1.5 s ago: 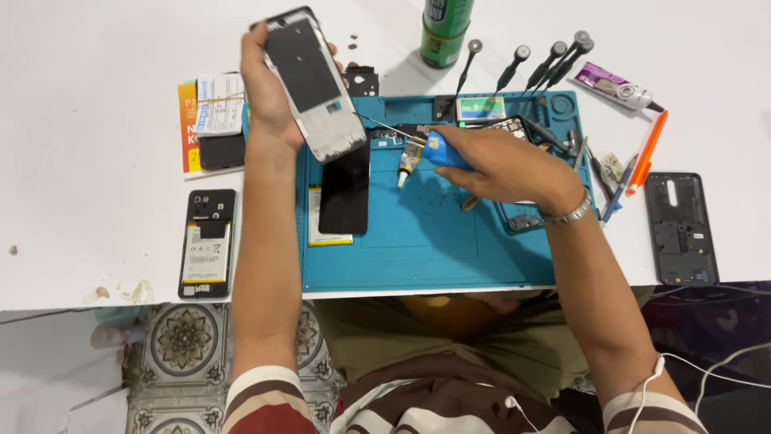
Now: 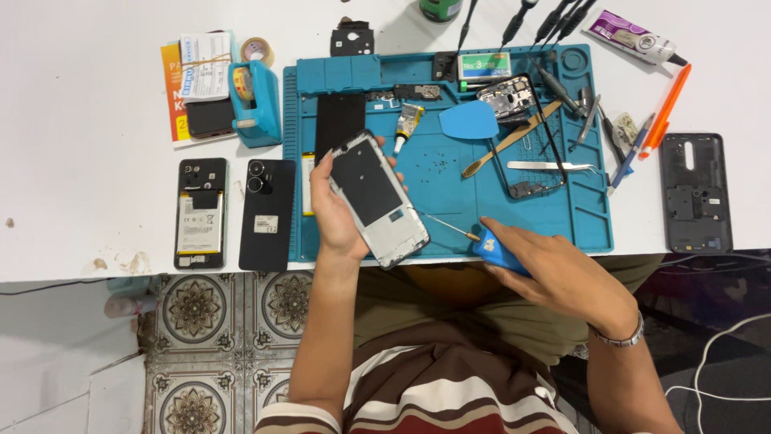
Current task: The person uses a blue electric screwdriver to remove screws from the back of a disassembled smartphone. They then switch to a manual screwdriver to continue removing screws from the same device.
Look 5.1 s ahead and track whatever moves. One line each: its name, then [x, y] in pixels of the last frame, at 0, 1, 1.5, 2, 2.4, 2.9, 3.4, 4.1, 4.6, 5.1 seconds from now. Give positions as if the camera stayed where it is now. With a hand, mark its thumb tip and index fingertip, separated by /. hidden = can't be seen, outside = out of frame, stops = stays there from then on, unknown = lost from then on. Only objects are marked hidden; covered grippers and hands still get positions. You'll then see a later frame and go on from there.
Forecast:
silver and black smartphone midframe: [375, 199] [395, 211] [384, 214] [399, 191] [440, 201] [394, 133] [372, 125] [386, 123] [404, 131] [409, 130]
blue electric screwdriver: [496, 251] [499, 237] [499, 229] [482, 242] [519, 190] [513, 223] [506, 220] [500, 213] [508, 210] [512, 210]
left hand: [326, 155]/[379, 141] [355, 164]/[407, 157] [340, 171]/[387, 160] [338, 186]/[356, 152] [411, 223]/[397, 223] [387, 177]/[398, 172] [400, 163]/[389, 142] [392, 159]/[389, 155] [405, 162]/[405, 159] [415, 165]/[413, 159]
right hand: [493, 274]/[486, 218] [497, 259]/[493, 201] [490, 249]/[497, 198] [472, 252]/[464, 212] [500, 199]/[501, 150] [503, 239]/[513, 180] [501, 239]/[499, 180] [492, 233]/[496, 172] [499, 228]/[507, 168] [502, 230]/[513, 169]

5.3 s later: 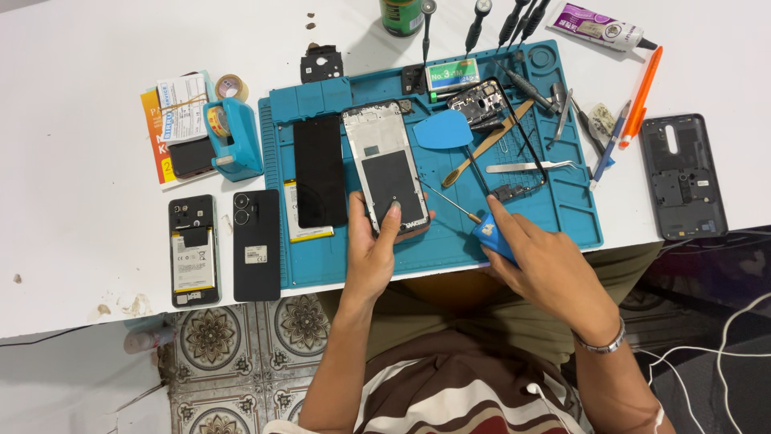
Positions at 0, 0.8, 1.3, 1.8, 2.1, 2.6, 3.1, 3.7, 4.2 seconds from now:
silver and black smartphone midframe: [385, 170] [360, 177] [308, 186] [308, 186] [311, 185] [307, 187] [313, 183] [321, 181] [319, 179]
blue electric screwdriver: [494, 236] [467, 256] [418, 235] [408, 226] [406, 226] [406, 226] [408, 224] [407, 219] [404, 218]
left hand: [394, 205]/[393, 195] [393, 215]/[383, 185] [351, 207]/[349, 182] [348, 204]/[348, 181] [350, 206]/[350, 183] [351, 209]/[348, 187] [357, 210]/[357, 188] [363, 210]/[368, 189] [360, 208]/[364, 187]
right hand: [487, 256]/[491, 195] [455, 273]/[465, 214] [412, 257]/[412, 209] [404, 246]/[410, 195] [403, 249]/[411, 198] [403, 246]/[413, 196] [406, 246]/[417, 195] [403, 241]/[415, 189] [400, 237]/[412, 187]

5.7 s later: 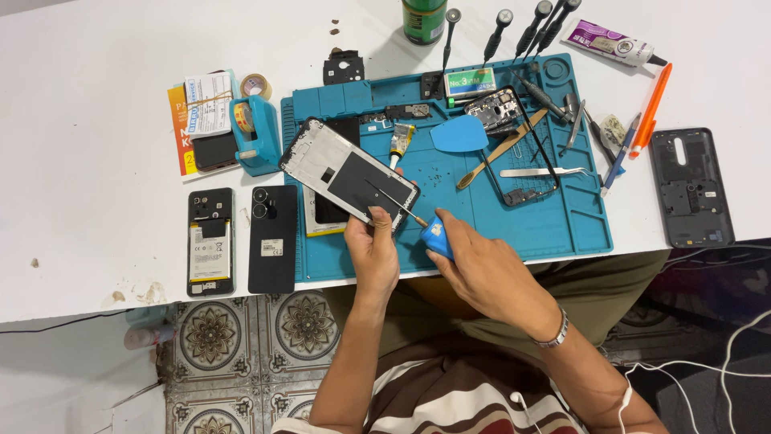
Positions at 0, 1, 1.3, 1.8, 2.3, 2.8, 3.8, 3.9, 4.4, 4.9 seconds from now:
silver and black smartphone midframe: [349, 176] [338, 181] [338, 181] [329, 185] [322, 184] [311, 188] [327, 158] [327, 157] [317, 167] [308, 176]
blue electric screwdriver: [438, 237] [435, 244] [432, 251] [434, 247] [428, 249] [430, 239] [432, 221] [434, 220] [435, 232] [438, 229]
left hand: [377, 207]/[387, 185] [345, 214]/[369, 178] [339, 216]/[363, 176] [331, 217]/[349, 175] [327, 215]/[342, 174] [323, 216]/[337, 171] [327, 187]/[344, 152] [327, 188]/[344, 153] [319, 199]/[342, 162] [311, 205]/[334, 171]
right hand: [434, 257]/[444, 208] [431, 263]/[437, 216] [430, 270]/[433, 221] [432, 267]/[435, 218] [427, 268]/[425, 220] [429, 257]/[435, 211] [435, 239]/[432, 194] [437, 240]/[432, 192] [439, 254]/[432, 203] [435, 249]/[431, 204]

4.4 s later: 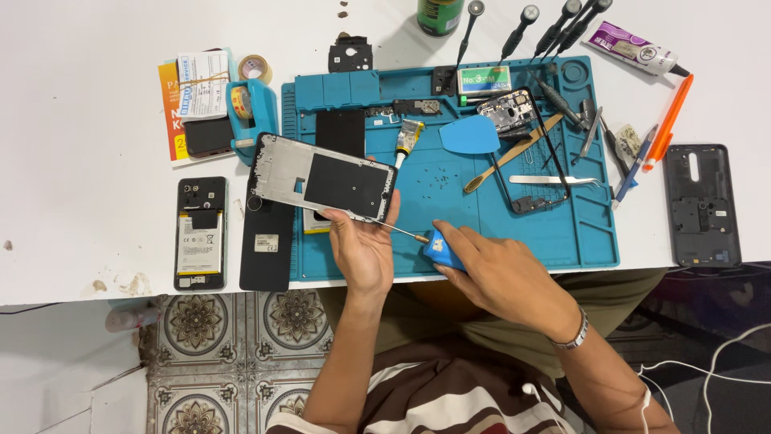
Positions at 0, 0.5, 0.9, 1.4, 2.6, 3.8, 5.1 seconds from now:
silver and black smartphone midframe: [323, 177] [312, 186] [323, 178] [313, 186] [312, 187] [339, 179] [360, 178]
blue electric screwdriver: [442, 251] [446, 249] [445, 249] [452, 242] stops
left hand: [324, 211]/[348, 171] [315, 217]/[339, 180] [331, 211]/[360, 180] [323, 219]/[346, 180] [320, 221]/[341, 181] [340, 214]/[374, 188] [357, 210]/[394, 206]
right hand: [445, 273]/[440, 221] [441, 270]/[440, 223] [445, 270]/[440, 220] [448, 262]/[450, 211] stops

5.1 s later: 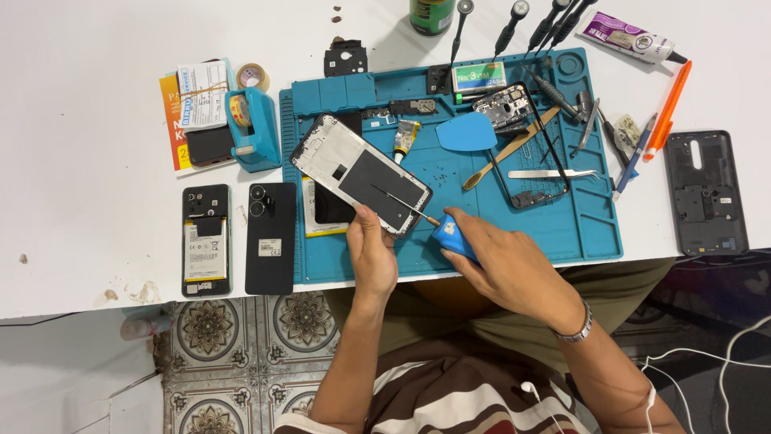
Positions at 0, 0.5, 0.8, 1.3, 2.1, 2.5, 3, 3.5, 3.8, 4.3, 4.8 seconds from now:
silver and black smartphone midframe: [360, 176] [360, 175] [356, 174] [364, 175] [367, 186] [371, 184] [362, 180] [365, 176] [368, 176] [378, 173] [375, 173]
blue electric screwdriver: [454, 237] [461, 237] [457, 241] [463, 248] [508, 211] [496, 217] [470, 242] [457, 241] [461, 236] [471, 237] [467, 244]
left hand: [358, 208]/[395, 202] [361, 205]/[392, 190] [360, 207]/[395, 188] [359, 209]/[396, 186] [393, 204]/[408, 201] [380, 199]/[409, 196] [354, 216]/[390, 194] [361, 208]/[394, 201] [368, 206]/[398, 202] [377, 206]/[407, 196] [368, 212]/[392, 194]
right hand: [449, 256]/[451, 208] [455, 257]/[457, 206] [455, 262]/[455, 212] [463, 269]/[460, 218] [498, 219]/[489, 208] [485, 234]/[484, 205] [464, 264]/[461, 216] [456, 262]/[451, 209] [459, 257]/[458, 205] [470, 260]/[468, 205] [468, 265]/[464, 213]

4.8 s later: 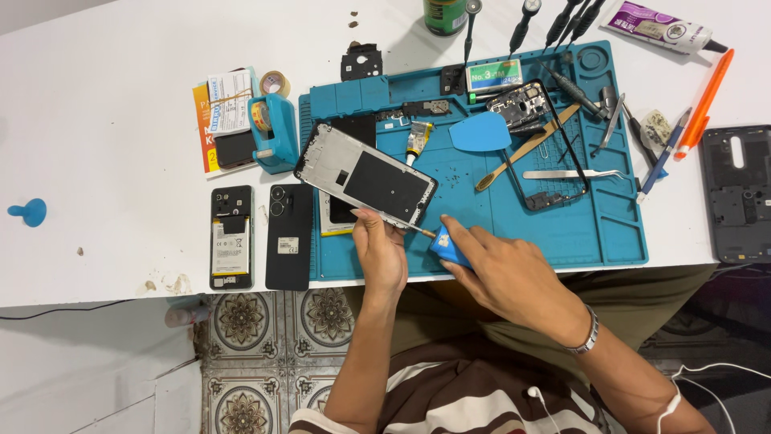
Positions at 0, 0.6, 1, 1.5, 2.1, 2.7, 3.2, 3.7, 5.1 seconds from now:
silver and black smartphone midframe: [366, 176] [358, 177] [350, 179] [348, 179] [341, 182] [341, 182] [322, 190] [330, 186] [354, 178]
left hand: [359, 213]/[385, 196] [356, 206]/[388, 189] [349, 209]/[384, 192] [347, 211]/[378, 197] [338, 215]/[373, 199] [339, 216]/[373, 198] [327, 219]/[357, 192] [332, 218]/[360, 191] [351, 215]/[384, 204]

